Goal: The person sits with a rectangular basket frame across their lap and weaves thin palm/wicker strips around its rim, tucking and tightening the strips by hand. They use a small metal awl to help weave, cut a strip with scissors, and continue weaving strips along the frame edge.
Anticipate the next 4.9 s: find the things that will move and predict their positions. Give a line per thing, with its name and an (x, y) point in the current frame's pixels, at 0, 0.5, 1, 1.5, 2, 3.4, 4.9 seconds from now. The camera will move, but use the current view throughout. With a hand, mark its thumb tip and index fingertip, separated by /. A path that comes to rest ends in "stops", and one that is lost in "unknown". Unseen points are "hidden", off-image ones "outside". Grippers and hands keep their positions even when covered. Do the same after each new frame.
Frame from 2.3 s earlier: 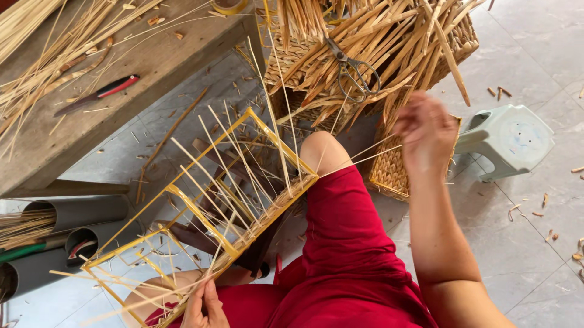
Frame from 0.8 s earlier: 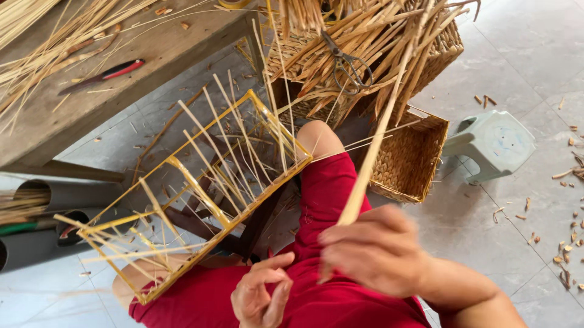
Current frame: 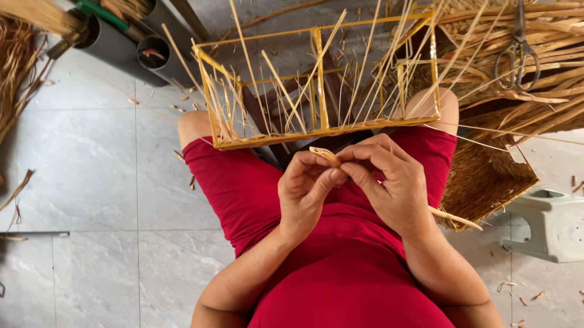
long flat dried palm strip: (397, 190) (395, 191) (392, 200) (401, 197) (398, 195) (400, 197) hidden
right hand: (344, 165)/(346, 153) (347, 163)/(349, 154) (346, 167)/(350, 162) (347, 163)/(353, 151) (352, 158)/(358, 152) (350, 158)/(352, 150) outside

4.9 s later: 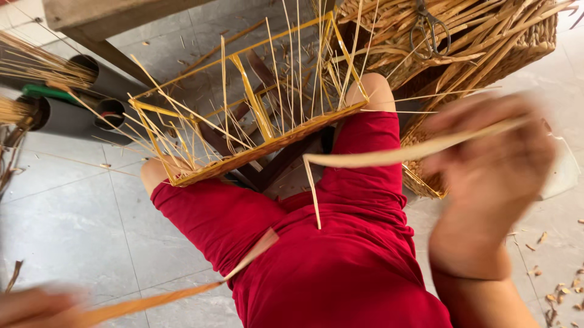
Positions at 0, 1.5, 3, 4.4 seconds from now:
large metal scissors: (423, 16) (495, 46) (382, 144) (362, 87)
long flat dried palm strip: hidden (286, 159) (298, 161) (279, 171)
long flat dried palm strip: (401, 155) (294, 195) (291, 221) (286, 222)
right hand: (532, 115)/(480, 111) (458, 73)/(497, 39) (339, 174)/(357, 138) (318, 136)/(330, 102)

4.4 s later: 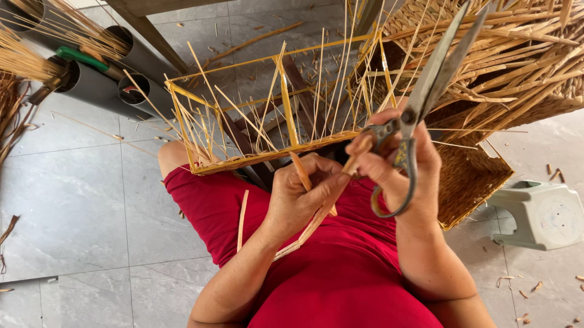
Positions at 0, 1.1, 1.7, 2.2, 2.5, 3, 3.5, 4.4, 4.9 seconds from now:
large metal scissors: (411, 117) (343, 180) (348, 171) (533, 101) (482, 62) (466, 51) stops
long flat dried palm strip: (308, 182) (282, 176) (287, 181) (303, 176) (303, 174) (316, 176) (318, 205) (283, 190) (250, 195)
long flat dried palm strip: (306, 235) (302, 239) (304, 238) (311, 224) (312, 221) (313, 218) (428, 173) (547, 100) (493, 54)
left hand: (342, 177)/(343, 174) (321, 166)/(320, 170) (326, 173)/(325, 177) (317, 165)/(317, 165) (315, 163)/(319, 161) (329, 169)/(333, 170) (345, 203)/(350, 204) (285, 199)/(293, 178) (240, 177)/(256, 178)
right hand: (359, 158)/(376, 126) (324, 209)/(334, 161) (335, 200)/(338, 165) (506, 97)/(499, 94) (466, 64)/(488, 54) (463, 114)/(443, 110) (518, 141)/(507, 141) outside/(565, 90) (509, 32)/(501, 42)

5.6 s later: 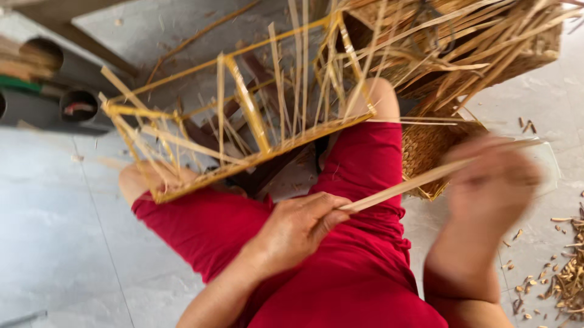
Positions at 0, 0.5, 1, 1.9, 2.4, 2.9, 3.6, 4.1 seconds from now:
long flat dried palm strip: (415, 183) (361, 175) (310, 207) (352, 159) (361, 170) (328, 213) (313, 214) (304, 213)
left hand: (347, 217)/(350, 203) (206, 244)/(202, 225) (244, 228)/(233, 230) (172, 189)/(150, 175) (190, 209)/(163, 192) (202, 198)/(176, 180) (199, 203)/(172, 182) (186, 192)/(196, 186)
right hand: (505, 157)/(489, 155) (503, 138)/(499, 135) (288, 244)/(278, 218) (291, 154)/(291, 145) (299, 155)/(300, 147) (250, 211)/(252, 220) (226, 208)/(232, 219) (210, 204)/(218, 213)

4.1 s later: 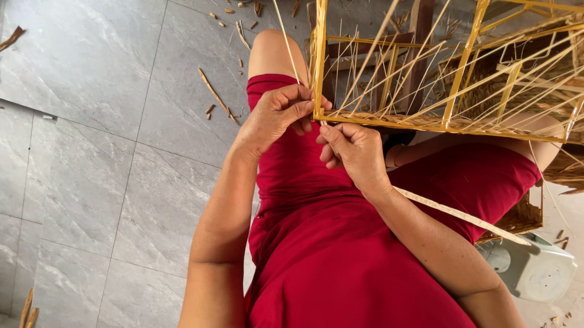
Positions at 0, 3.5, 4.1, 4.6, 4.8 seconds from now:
long flat dried palm strip: (415, 198) (332, 50) (332, 49) (346, 42) (337, 37)
left hand: (312, 103)/(321, 103) (314, 120)/(310, 112) (309, 127)/(314, 115) (316, 111)/(319, 114) (312, 113)/(318, 115)
right hand: (326, 129)/(321, 142) outside/(343, 11) (338, 15)/(336, 32) (562, 131)/outside (333, 159)/(327, 143)

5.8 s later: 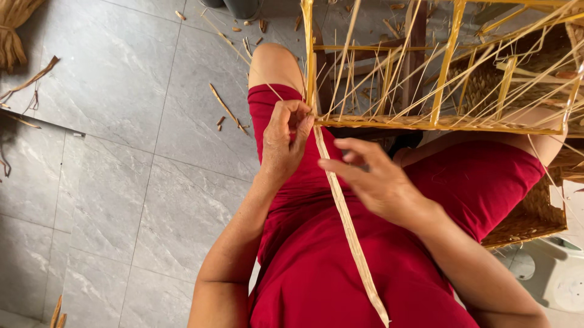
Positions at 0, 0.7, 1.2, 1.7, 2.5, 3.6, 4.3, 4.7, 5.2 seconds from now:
long flat dried palm strip: (349, 228) (412, 185) (388, 35) (336, 38) (332, 48) (330, 56) (334, 58) (331, 61) (331, 56)
left hand: (311, 116)/(305, 109) (313, 123)/(320, 111) (313, 121)/(320, 110) (318, 121)/(319, 115) (313, 120)/(315, 115) (316, 126)/(311, 110) (315, 121)/(318, 117) (309, 119)/(311, 119) (311, 117)/(311, 114)
right hand: (348, 178)/(329, 164) (559, 269)/(538, 265) outside outside (335, 11)/(332, 32) (335, 32)/(331, 53) (531, 9)/outside (348, 137)/(344, 126) (331, 127)/(334, 114)

